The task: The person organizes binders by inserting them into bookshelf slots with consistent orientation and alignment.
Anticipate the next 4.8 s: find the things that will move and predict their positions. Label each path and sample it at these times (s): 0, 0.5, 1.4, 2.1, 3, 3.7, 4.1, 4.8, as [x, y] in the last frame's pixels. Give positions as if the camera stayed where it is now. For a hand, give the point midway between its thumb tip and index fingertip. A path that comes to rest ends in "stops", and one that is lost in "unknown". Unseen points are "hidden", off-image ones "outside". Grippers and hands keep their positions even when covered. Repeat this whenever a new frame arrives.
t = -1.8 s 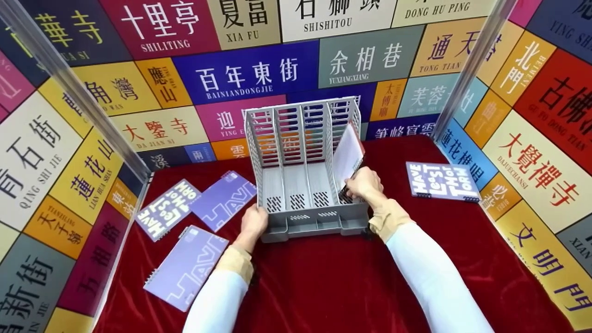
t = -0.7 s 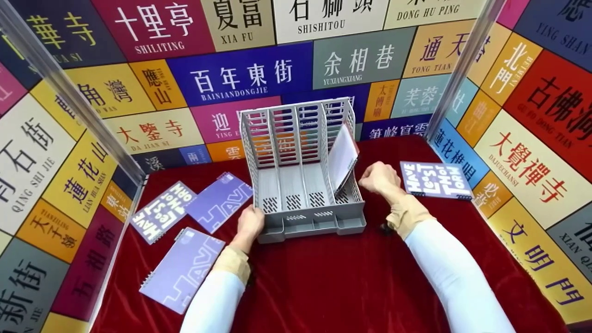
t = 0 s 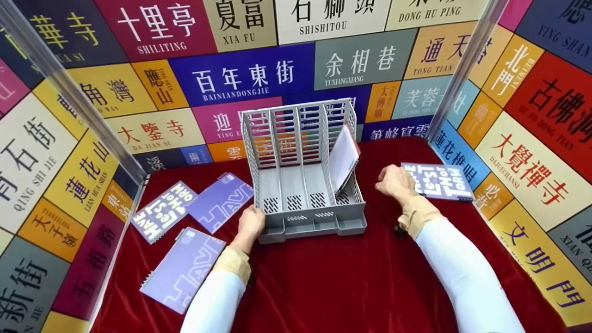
purple spiral notebook with bold white lettering: [438, 182] [438, 182] [438, 182] [436, 182] [430, 192] [423, 195] stops
right hand: [384, 179] [395, 183] [411, 192] [421, 194] [409, 196] [396, 196] [401, 197] [422, 205]

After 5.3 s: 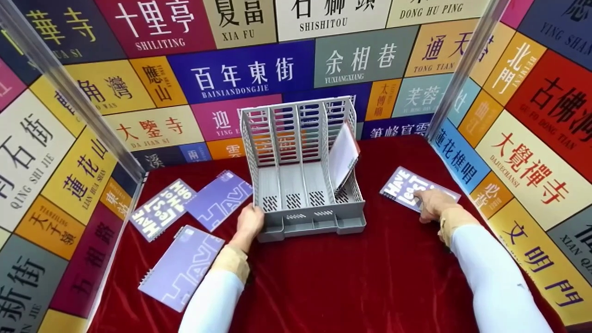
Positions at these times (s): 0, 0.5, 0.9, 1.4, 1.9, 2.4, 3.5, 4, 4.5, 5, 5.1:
purple spiral notebook with bold white lettering: [419, 192] [422, 189] [423, 188] [426, 185] [423, 179] [417, 169] [413, 155] [402, 163] [389, 158] [379, 156] [378, 156]
right hand: [423, 203] [424, 203] [424, 200] [423, 198] [429, 191] [433, 183] [423, 167] [415, 167] [403, 161] [391, 160] [390, 160]

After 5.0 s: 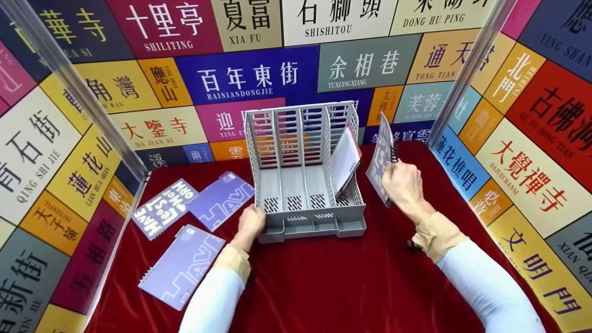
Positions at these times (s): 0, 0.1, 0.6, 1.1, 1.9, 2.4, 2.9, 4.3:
purple spiral notebook with bold white lettering: [380, 160] [380, 160] [375, 167] [363, 173] [340, 165] [332, 157] [328, 156] [326, 160]
right hand: [392, 165] [391, 164] [388, 174] [378, 180] [353, 174] [344, 168] [337, 167] [329, 172]

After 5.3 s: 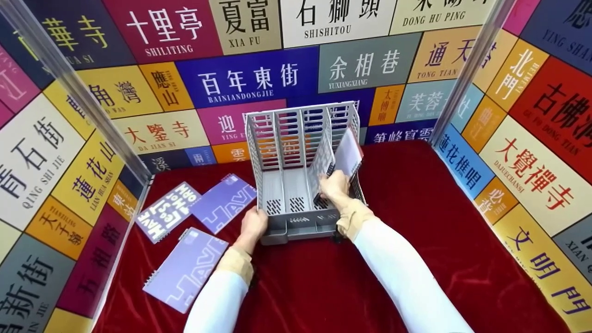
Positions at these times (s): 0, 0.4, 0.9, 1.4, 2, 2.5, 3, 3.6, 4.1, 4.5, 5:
left hand: [268, 204] [269, 205] [268, 205] [268, 205] [269, 205] [269, 205] [268, 204] [267, 203] [253, 207] [223, 216] [205, 228]
right hand: [329, 173] [328, 174] [329, 180] [339, 182] [363, 184] [364, 187] [365, 195] stops

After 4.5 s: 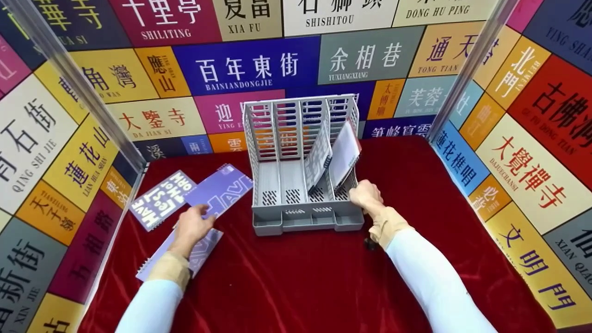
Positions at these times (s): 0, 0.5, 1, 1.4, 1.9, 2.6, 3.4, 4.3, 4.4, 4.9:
lavender spiral notebook with outlined HAVE lettering: [185, 253] [185, 253] [184, 256] [185, 256] [186, 256] [185, 255] [182, 254] [181, 246] [184, 240] [195, 226]
left hand: [219, 206] [200, 217] [190, 234] [188, 239] [187, 238] [187, 238] [183, 233] [186, 220] [187, 217] [197, 205]

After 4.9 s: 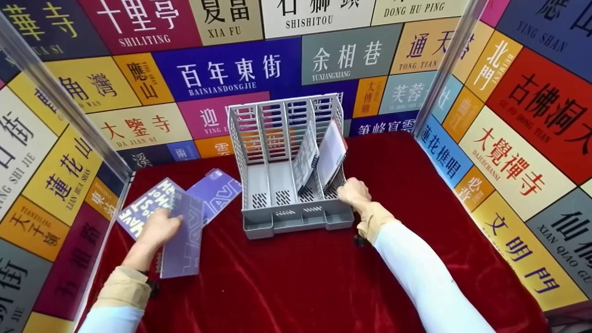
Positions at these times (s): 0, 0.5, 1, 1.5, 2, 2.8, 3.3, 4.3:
lavender spiral notebook with outlined HAVE lettering: [182, 233] [195, 224] [209, 212] [218, 201] [235, 190] [264, 179] [284, 164] [307, 145]
left hand: [185, 212] [198, 206] [211, 194] [221, 186] [238, 177] [267, 166] [287, 155] [308, 143]

